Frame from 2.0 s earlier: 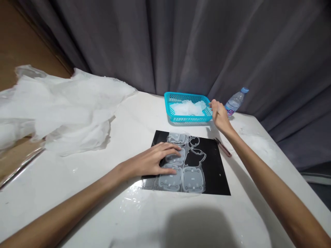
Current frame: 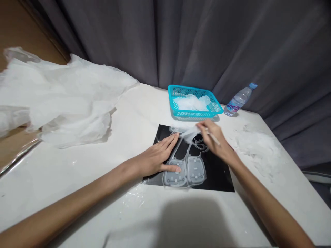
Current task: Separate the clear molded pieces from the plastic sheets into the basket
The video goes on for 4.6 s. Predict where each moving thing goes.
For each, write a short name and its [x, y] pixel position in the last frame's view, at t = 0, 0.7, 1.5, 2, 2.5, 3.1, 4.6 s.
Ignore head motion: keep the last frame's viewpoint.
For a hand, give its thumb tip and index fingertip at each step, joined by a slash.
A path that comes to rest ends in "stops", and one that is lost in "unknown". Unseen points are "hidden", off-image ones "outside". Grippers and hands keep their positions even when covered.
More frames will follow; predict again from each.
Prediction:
white flat hand tool: [213, 138] [221, 172] [192, 142] [204, 167] [210, 167] stops
clear molded piece: [190, 134] [173, 160] [179, 157] [181, 160] [183, 162] [184, 164] [181, 157]
cut-out plastic sheet frame: [186, 148] [185, 140] [182, 137] [186, 136] stops
left hand: [181, 172]/[180, 136] [181, 149]/[179, 156] [178, 151]/[175, 156] [172, 137]/[191, 151] [171, 136]/[194, 154] [168, 133]/[195, 154] [183, 160]/[190, 156]
right hand: [196, 131]/[193, 133] [190, 158]/[178, 162] [189, 131]/[187, 134] [191, 153]/[187, 147] [193, 153]/[192, 151] [194, 153]/[192, 151] [191, 158]/[192, 155]

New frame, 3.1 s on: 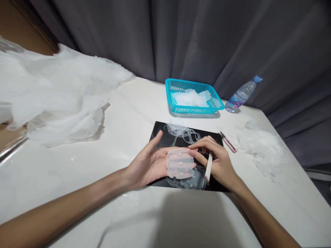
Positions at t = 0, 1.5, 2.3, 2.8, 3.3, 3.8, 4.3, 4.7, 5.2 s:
white flat hand tool: [208, 168] [206, 167] [201, 175] [200, 176] [198, 177] [200, 174] [204, 164] [202, 163] [211, 96]
clear molded piece: [180, 165] [178, 156] [175, 159] [175, 159] [175, 158] [177, 157] [174, 159] [173, 156] hidden
cut-out plastic sheet frame: [183, 136] [183, 136] [183, 136] [183, 136] [183, 136] [183, 136] [183, 136] [183, 136] [187, 143]
left hand: [164, 131]/[193, 153] [180, 161]/[188, 156] [182, 163]/[182, 157] [180, 162]/[182, 160] [179, 163]/[180, 159] [180, 157]/[177, 157] [182, 152]/[179, 153] [180, 154]/[180, 151] [177, 173]/[178, 154]
right hand: [192, 152]/[189, 150] [189, 157]/[190, 154] [187, 161]/[190, 161] [187, 164]/[188, 162] [186, 162]/[188, 163] [189, 157]/[187, 158] [182, 158]/[181, 146] [182, 155]/[183, 152] [212, 100]/[206, 95]

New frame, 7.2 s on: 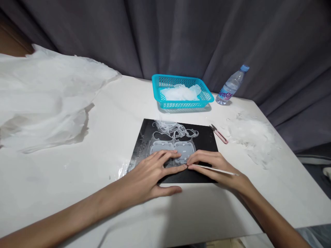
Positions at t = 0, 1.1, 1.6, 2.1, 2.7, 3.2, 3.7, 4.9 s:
white flat hand tool: [215, 169] [219, 193] [228, 163] [202, 168] [197, 150] [201, 175] [206, 182] [202, 164]
clear molded piece: [185, 152] [184, 152] [183, 145] [171, 163] [168, 159] [170, 158] [172, 158] [173, 161]
left hand: [179, 190]/[189, 167] [176, 191]/[187, 166] [169, 152]/[172, 154] [173, 151]/[169, 160] [169, 152]/[167, 155] [172, 149]/[174, 150] [173, 154]/[178, 154] [167, 142]/[183, 150]
right hand: [193, 169]/[188, 169] [195, 160]/[186, 156] [195, 154]/[186, 152] [189, 146]/[181, 151] [196, 136]/[195, 135] [184, 154]/[182, 153] [188, 155]/[186, 156] [182, 152]/[182, 150]

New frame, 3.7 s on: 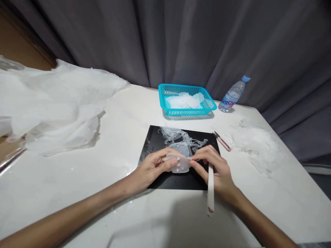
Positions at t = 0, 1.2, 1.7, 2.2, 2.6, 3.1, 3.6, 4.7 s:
white flat hand tool: [210, 188] [206, 170] [220, 172] [212, 173] [204, 176] [214, 149] [213, 131] [201, 163]
clear molded piece: [178, 163] [179, 166] [180, 170] [180, 166] [181, 172] [187, 142] hidden hidden
cut-out plastic sheet frame: [182, 138] [182, 138] [182, 138] [182, 138] [182, 138] [174, 140] [183, 139] [179, 138]
left hand: [179, 160]/[184, 160] [174, 148]/[188, 156] [182, 162]/[190, 162] [173, 148]/[190, 158] [162, 140]/[194, 165] [174, 160]/[180, 152] [172, 180]/[179, 157] [173, 178]/[181, 158]
right hand: [193, 161]/[191, 162] [187, 158]/[187, 156] [190, 160]/[189, 155] [191, 158]/[190, 155] [188, 160]/[186, 159] [198, 132]/[198, 133] [197, 122]/[193, 128] [183, 158]/[181, 161]

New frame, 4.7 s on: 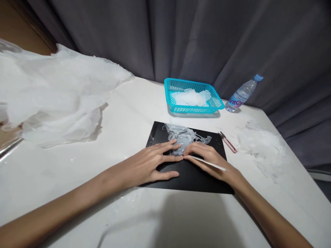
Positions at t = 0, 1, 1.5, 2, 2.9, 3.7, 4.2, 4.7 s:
white flat hand tool: [208, 163] [204, 170] [202, 179] [230, 147] [203, 147] [219, 147] [298, 141] [289, 139]
clear molded piece: [181, 145] [180, 144] [177, 145] [196, 129] [182, 169] [177, 160] [178, 160] [180, 160]
cut-out plastic sheet frame: [185, 136] [187, 136] [185, 136] [188, 143] [189, 144] [193, 133] [276, 147] [271, 149]
left hand: [177, 177]/[186, 157] [173, 162]/[184, 157] [182, 152]/[180, 162] [177, 152]/[167, 164] [176, 174]/[179, 178] [177, 147]/[185, 149] [174, 143]/[187, 149] [166, 132]/[189, 147]
right hand: [188, 157]/[186, 159] [186, 159]/[180, 156] [182, 159]/[178, 154] [212, 127]/[209, 125] [199, 137]/[199, 144] [210, 131]/[209, 134] [286, 125]/[288, 133] [279, 129]/[284, 139]

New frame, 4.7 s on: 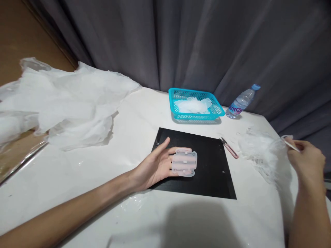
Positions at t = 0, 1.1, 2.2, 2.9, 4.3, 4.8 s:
white flat hand tool: [291, 145] [205, 181] [207, 182] [203, 186] [193, 151] [189, 156]
clear molded piece: [184, 163] [184, 163] [180, 166] [178, 160] hidden hidden
cut-out plastic sheet frame: [274, 155] [267, 158] stops
translucent molded plastic sheet: hidden hidden hidden hidden [67, 91] [90, 49]
left hand: [172, 137]/[192, 151] [167, 134]/[194, 153] [187, 162]/[185, 162] [183, 156]/[171, 150] [66, 72]/[70, 80] outside
right hand: [280, 135]/[286, 145] [192, 164]/[189, 149] [191, 163]/[191, 162] [188, 167]/[189, 167] [198, 147]/[197, 150] [186, 152]/[185, 145]

